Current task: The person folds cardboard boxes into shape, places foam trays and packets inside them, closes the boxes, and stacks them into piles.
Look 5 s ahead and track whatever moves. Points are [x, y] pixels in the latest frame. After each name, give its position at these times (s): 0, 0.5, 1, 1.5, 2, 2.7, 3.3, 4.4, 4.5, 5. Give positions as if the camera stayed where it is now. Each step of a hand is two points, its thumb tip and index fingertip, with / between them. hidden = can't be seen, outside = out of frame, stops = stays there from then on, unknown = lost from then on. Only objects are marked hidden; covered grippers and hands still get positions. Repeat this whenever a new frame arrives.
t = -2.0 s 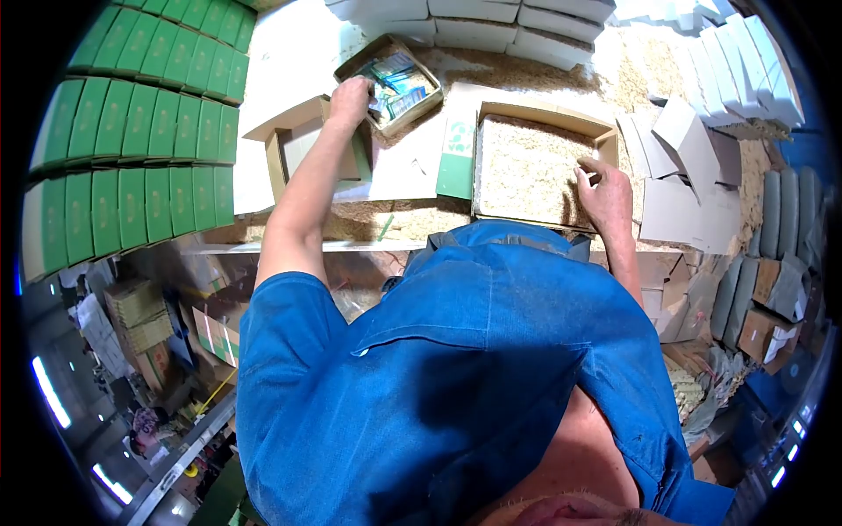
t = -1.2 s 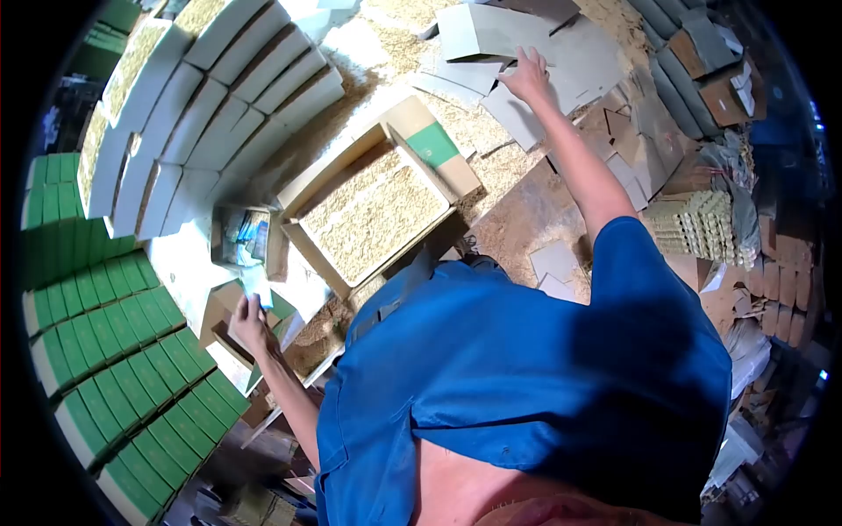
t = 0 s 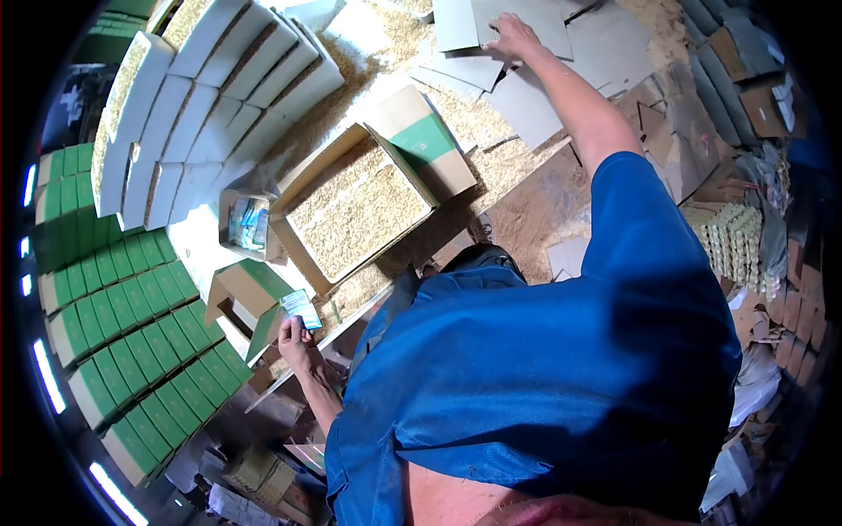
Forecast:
small blue and white packet: [300, 310] [304, 300] [306, 272] [489, 104] [508, 129] [413, 273] [346, 206] hidden hidden hidden
grey cardboard liner sheet: [526, 24] [499, 8] [527, 16] [522, 25] [471, 53] [361, 164] [374, 190] stops
narrow grey cardboard strip: [455, 25] [470, 4] [476, 26] [474, 60] [528, 34] [470, 78] stops
left hand: [291, 319]/[292, 318] [296, 312]/[298, 311] [292, 285]/[290, 283] [479, 96]/[478, 89] [503, 106]/[500, 107] [387, 284]/[385, 284] [323, 221]/[323, 220] [310, 249]/[283, 222] [280, 256]/[261, 245] [342, 250]/[321, 225]
right hand: [489, 44]/[493, 25] outside [513, 18]/[498, 10] [493, 49]/[484, 43] [546, 30]/[536, 24] [398, 161]/[401, 146] [386, 195]/[394, 169] [406, 146]/[400, 142] [406, 152]/[402, 146] [379, 193]/[396, 155]

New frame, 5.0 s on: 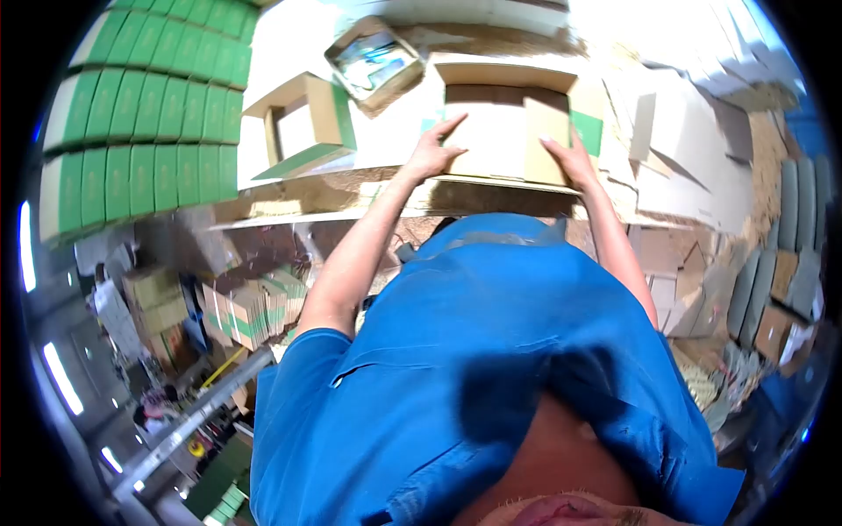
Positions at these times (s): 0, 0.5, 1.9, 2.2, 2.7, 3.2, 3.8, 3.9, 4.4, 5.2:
green and brown cardboard box: [507, 129] [480, 126] [288, 118] [291, 119] [277, 115] stops
green and brown cardboard box: [588, 131] [588, 131] [588, 131] [588, 131] [510, 121] [514, 119] [541, 93] [540, 91] [546, 102] [526, 89]
left hand: [468, 151]/[467, 116] [426, 155]/[428, 118] [256, 126]/[271, 133] [253, 130]/[267, 139] [379, 166]/[372, 159] [424, 135]/[419, 129] [423, 107]/[431, 96] [423, 103]/[430, 105] [445, 97]/[442, 93] [488, 149]/[494, 93]
right hand: [542, 137]/[564, 124] [536, 136]/[528, 136] [312, 114]/[346, 99] [314, 110]/[342, 108] [586, 159]/[597, 147] [590, 148]/[599, 135] [664, 107]/[662, 97] [654, 95]/[661, 90] [641, 90]/[641, 75] [560, 73]/[573, 65]

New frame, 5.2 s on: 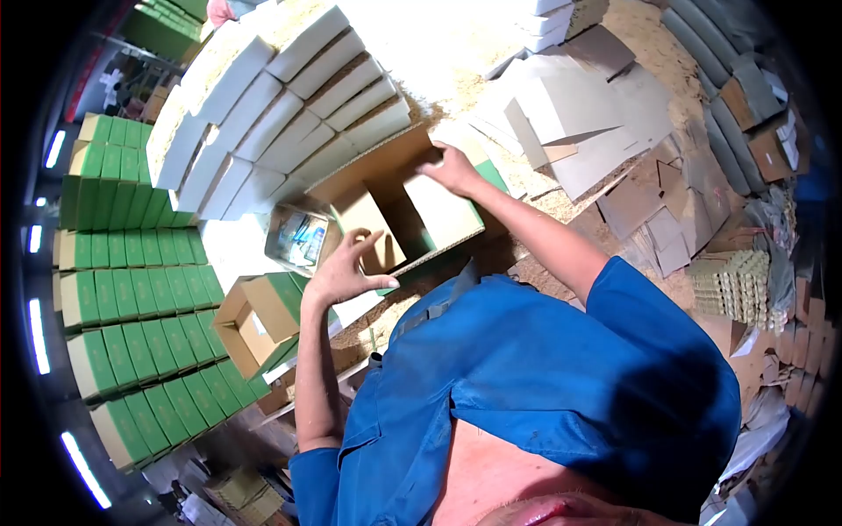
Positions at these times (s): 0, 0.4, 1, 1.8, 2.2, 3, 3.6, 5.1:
green and brown cardboard box: [397, 210] [401, 203] [404, 214] [396, 236] [408, 214] [414, 205] [412, 207] [429, 253]
white foam tray of sawdust: [297, 32] [297, 32] [297, 32] [297, 32] [297, 32] [235, 59] [269, 49] [396, 212]
left hand: [396, 282]/[378, 232] [378, 236]/[329, 210] [375, 235]/[348, 215] [329, 251]/[346, 247] [352, 236]/[366, 231] [373, 240]/[356, 226] [370, 242]/[356, 223] [328, 250]/[352, 235]
right hand: [419, 166]/[427, 147] [420, 147]/[420, 131] [475, 198]/[465, 165] [441, 244]/[433, 205] [390, 162]/[422, 156] [250, 40]/[260, 36] [277, 27]/[297, 29] [398, 165]/[389, 165]

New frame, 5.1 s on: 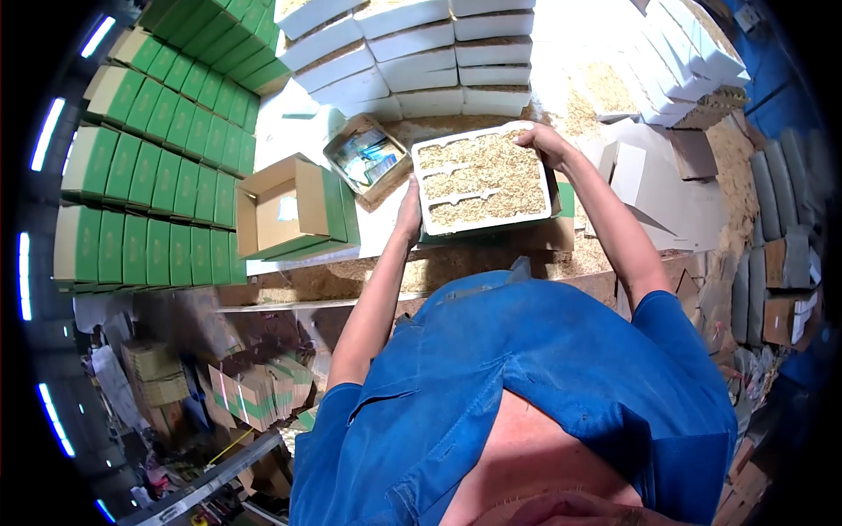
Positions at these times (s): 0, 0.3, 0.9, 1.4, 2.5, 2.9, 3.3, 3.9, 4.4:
green and brown cardboard box: [487, 230] [490, 176] stops
white foam tray of sawdust: [480, 179] [492, 172] [509, 189] [505, 184] hidden hidden hidden hidden hidden
small blue and white packet: hidden hidden hidden hidden hidden hidden [366, 165] [453, 168] [257, 237]
grey cardboard liner sheet: [654, 181] [654, 181] [654, 181] [661, 179] [480, 178] [469, 184] [472, 188] [489, 191] [250, 217]
left hand: [409, 174]/[431, 176] [489, 196]/[476, 148] [502, 214]/[499, 167] [503, 209]/[500, 165] [475, 209]/[489, 195] [359, 179]/[363, 162] [356, 162]/[359, 160] [446, 170]/[445, 163] [428, 192]/[429, 183]
right hand: [515, 140]/[505, 136] [518, 140]/[517, 117] [552, 134]/[560, 119] [598, 141]/[622, 123] [514, 189]/[506, 165] [499, 212]/[496, 194] [500, 211]/[497, 193] [523, 188]/[523, 172] [560, 188]/[554, 182]

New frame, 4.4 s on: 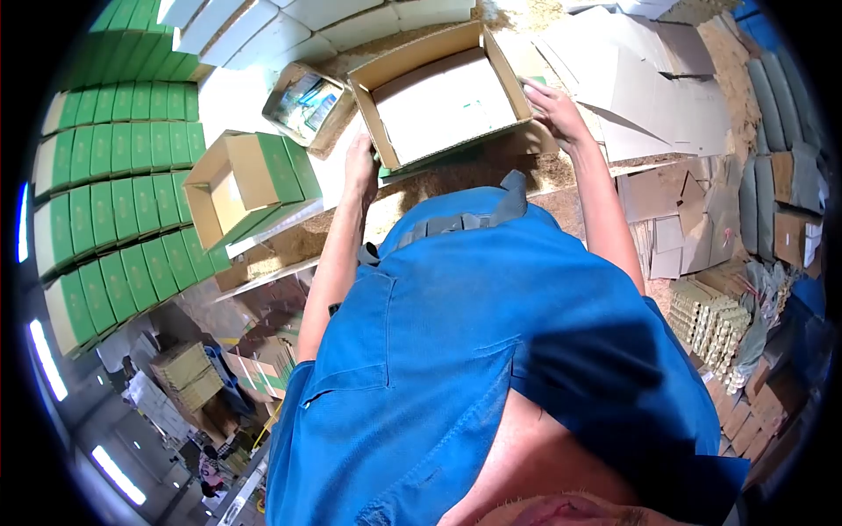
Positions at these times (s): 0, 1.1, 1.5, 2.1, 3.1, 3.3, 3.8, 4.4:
green and brown cardboard box: [441, 99] [394, 100] [228, 152] [226, 193] [220, 196] stops
green and brown cardboard box: [367, 146] [367, 146] [367, 146] [367, 146] [445, 108] [451, 111] [447, 95] [456, 94]
left hand: [368, 127]/[371, 116] [274, 211]/[262, 193] [212, 227]/[225, 223] [199, 219]/[215, 218] [375, 170]/[357, 161] [384, 151]/[374, 148] [354, 121]/[365, 120] [339, 124]/[337, 114]
right hand: [525, 91]/[518, 85] [453, 108]/[441, 109] [263, 143]/[265, 147] [234, 198]/[270, 198] [538, 132]/[546, 116] [532, 137]/[544, 116] [569, 68]/[582, 60] [596, 64]/[579, 59]

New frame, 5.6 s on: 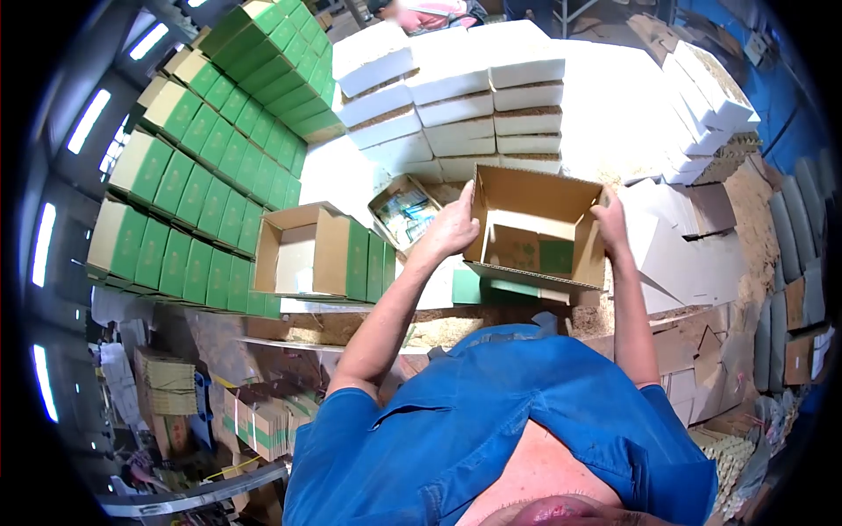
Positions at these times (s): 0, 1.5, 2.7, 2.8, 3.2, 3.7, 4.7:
green and brown cardboard box: [537, 234] [531, 251] [523, 251] [517, 250] [513, 246] [509, 249] [489, 255]
white foam tray of sawdust: [372, 55] [372, 55] [372, 55] [372, 55] [372, 55] [366, 56] [563, 257]
left hand: [474, 221]/[469, 178] [498, 262]/[484, 228] [468, 240]/[473, 251] [484, 246]/[471, 237] [492, 256]/[475, 237] [490, 260]/[471, 241] [484, 248]/[482, 245]
right hand: [593, 208]/[590, 184] [588, 261]/[590, 238] [540, 205]/[561, 218] [535, 206]/[558, 219] [406, 45]/[421, 47] [392, 41]/[409, 56] [615, 224]/[604, 219]

